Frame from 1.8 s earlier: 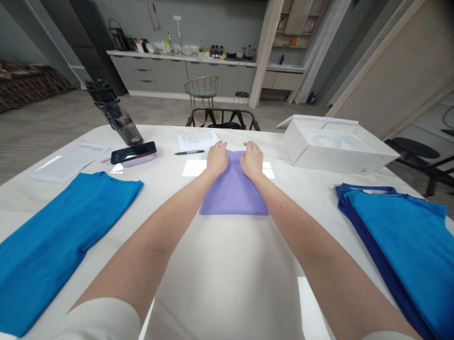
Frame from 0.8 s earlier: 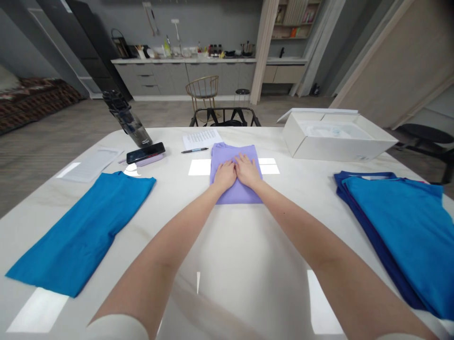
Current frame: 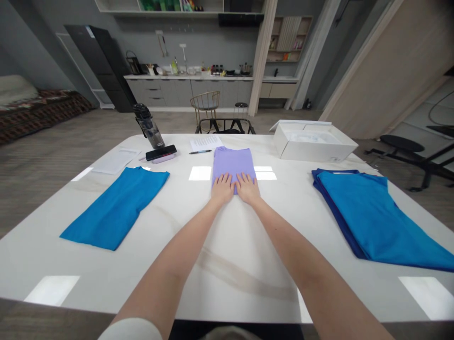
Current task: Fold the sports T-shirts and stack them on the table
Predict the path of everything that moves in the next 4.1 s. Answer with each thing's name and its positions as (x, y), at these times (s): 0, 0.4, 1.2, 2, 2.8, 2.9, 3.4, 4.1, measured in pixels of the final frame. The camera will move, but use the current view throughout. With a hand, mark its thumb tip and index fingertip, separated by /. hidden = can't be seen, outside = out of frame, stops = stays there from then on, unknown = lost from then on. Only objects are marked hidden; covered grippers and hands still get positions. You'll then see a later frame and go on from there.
lavender T-shirt: (233, 170) (233, 170) (233, 170) (234, 195) (234, 219) (233, 218) (235, 220) (345, 241)
left hand: (234, 183)/(232, 175) (230, 194)/(225, 183) (214, 202)/(217, 193) (202, 231)/(210, 231) (213, 193)/(209, 183) (214, 189)/(207, 179) (221, 184)/(222, 180) (310, 177)/(313, 173)
right hand: (237, 182)/(238, 174) (243, 191)/(247, 182) (257, 201)/(257, 193) (263, 227)/(265, 230) (250, 191)/(255, 182) (247, 188)/(252, 181) (251, 188)/(254, 186) (386, 203)/(376, 199)

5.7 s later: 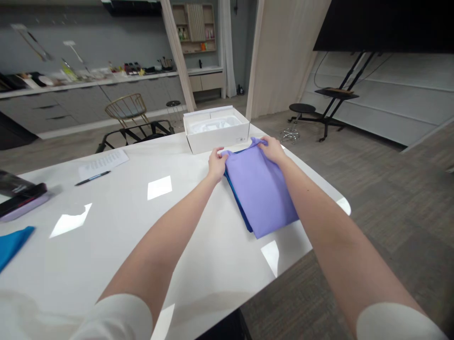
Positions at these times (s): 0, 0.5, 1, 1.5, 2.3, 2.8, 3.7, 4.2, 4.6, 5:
lavender T-shirt: (262, 188) (252, 189) stops
bright blue T-shirt with white logos: (11, 246) (11, 246) (11, 246) (11, 246) outside outside (122, 227) (140, 242) (138, 245) (113, 258)
right hand: (257, 144)/(257, 143) (252, 154)/(252, 146) (262, 180)/(260, 170) (189, 218)/(189, 209) outside (49, 263)/(54, 260) (163, 226)/(166, 220) (154, 221)/(158, 218) (157, 226)/(164, 227) (158, 244)/(168, 243)

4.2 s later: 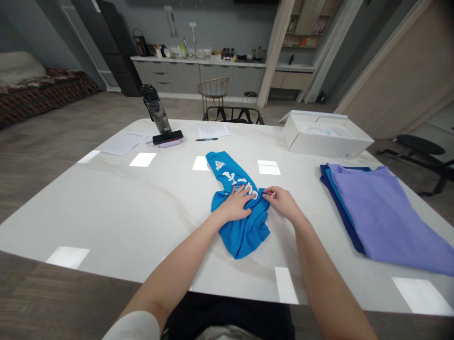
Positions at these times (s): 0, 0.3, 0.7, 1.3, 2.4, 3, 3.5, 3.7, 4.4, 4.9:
bright blue T-shirt with white logos: (239, 205) (242, 207) (222, 206) (235, 211) (231, 214) (233, 213) (233, 202) (240, 198) stops
left hand: (249, 210)/(255, 196) (247, 194)/(246, 198) (183, 185)/(180, 187) (233, 190)/(233, 187) (228, 180)/(227, 180) (236, 165)/(235, 172) (196, 148)/(197, 153) (177, 152)/(177, 153) (211, 179)/(206, 166) (206, 181)/(199, 178)
right hand: (263, 196)/(262, 194) (263, 200)/(263, 203) (265, 215)/(272, 219) (241, 194)/(240, 195) (236, 192)/(236, 187) (238, 170)/(240, 176) (259, 169)/(264, 173) (276, 171)/(277, 174) (247, 171)/(249, 171) (298, 181)/(298, 177)

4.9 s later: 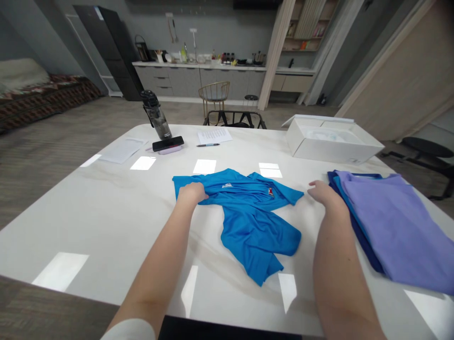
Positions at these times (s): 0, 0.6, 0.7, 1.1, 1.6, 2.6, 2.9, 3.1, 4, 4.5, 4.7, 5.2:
bright blue T-shirt with white logos: (245, 212) (247, 212) (246, 212) (247, 212) (247, 209) (245, 205) (247, 204) (250, 201) (235, 209) (235, 212) stops
left hand: (208, 191)/(201, 186) (226, 188)/(223, 177) (225, 189)/(221, 178) (222, 175)/(219, 170) (218, 159)/(217, 158) (229, 161)/(225, 161) (247, 189)/(246, 185) (255, 208)/(255, 205) (232, 252)/(229, 241) (209, 254)/(201, 252) (193, 255)/(187, 252) (237, 284)/(235, 272)
right hand: (305, 190)/(305, 186) (306, 182)/(309, 184) (311, 188)/(314, 189) (275, 179)/(275, 173) (266, 165)/(267, 164) (258, 168)/(262, 158) (256, 187)/(256, 185) (257, 205)/(257, 203) (248, 227)/(242, 221) (266, 230)/(265, 228) (294, 232)/(291, 232) (259, 268)/(255, 263)

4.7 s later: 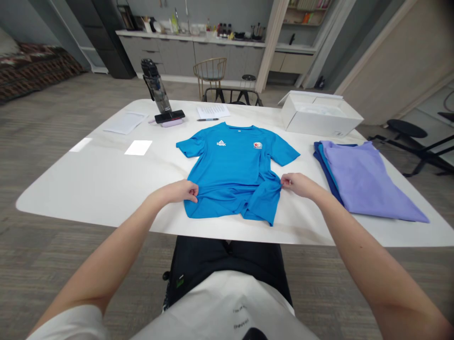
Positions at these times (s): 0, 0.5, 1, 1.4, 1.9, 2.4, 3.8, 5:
bright blue T-shirt with white logos: (233, 171) (236, 172) (240, 181) (242, 182) (242, 181) (242, 181) (237, 180) (238, 174)
left hand: (202, 200)/(196, 199) (237, 217)/(235, 211) (221, 223)/(217, 224) (217, 215)/(210, 215) (233, 198)/(232, 189) (223, 168)/(218, 157) (219, 129)/(217, 130) (224, 124)/(221, 126)
right hand: (282, 184)/(280, 185) (254, 207)/(250, 205) (312, 231)/(309, 236) (284, 222)/(287, 225) (259, 198)/(261, 197) (262, 165)/(268, 165) (252, 129)/(254, 126) (253, 122)/(254, 123)

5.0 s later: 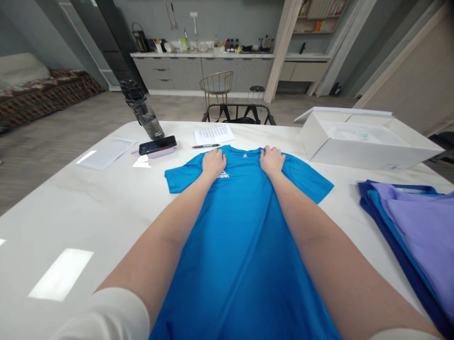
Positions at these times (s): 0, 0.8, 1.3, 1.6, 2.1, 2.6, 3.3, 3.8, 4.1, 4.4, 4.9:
bright blue T-shirt with white logos: (243, 227) (250, 246) (250, 243) (246, 242) (248, 256) (249, 268) (251, 282) (248, 275) (248, 275) (248, 275) (242, 254)
left hand: (225, 155)/(221, 155) (234, 175)/(229, 171) (239, 210)/(236, 193) (234, 244)/(228, 236) (231, 306)/(231, 266) outside outside outside/(193, 334) (213, 290)/(211, 275) (216, 202)/(214, 191) (182, 181)/(176, 169)
right hand: (263, 150)/(265, 151) (260, 187)/(262, 179) (267, 215)/(270, 198) (284, 248)/(287, 233) (288, 295)/(287, 260) outside outside outside (282, 297)/(280, 290) (228, 211)/(227, 205) (199, 168)/(197, 161)

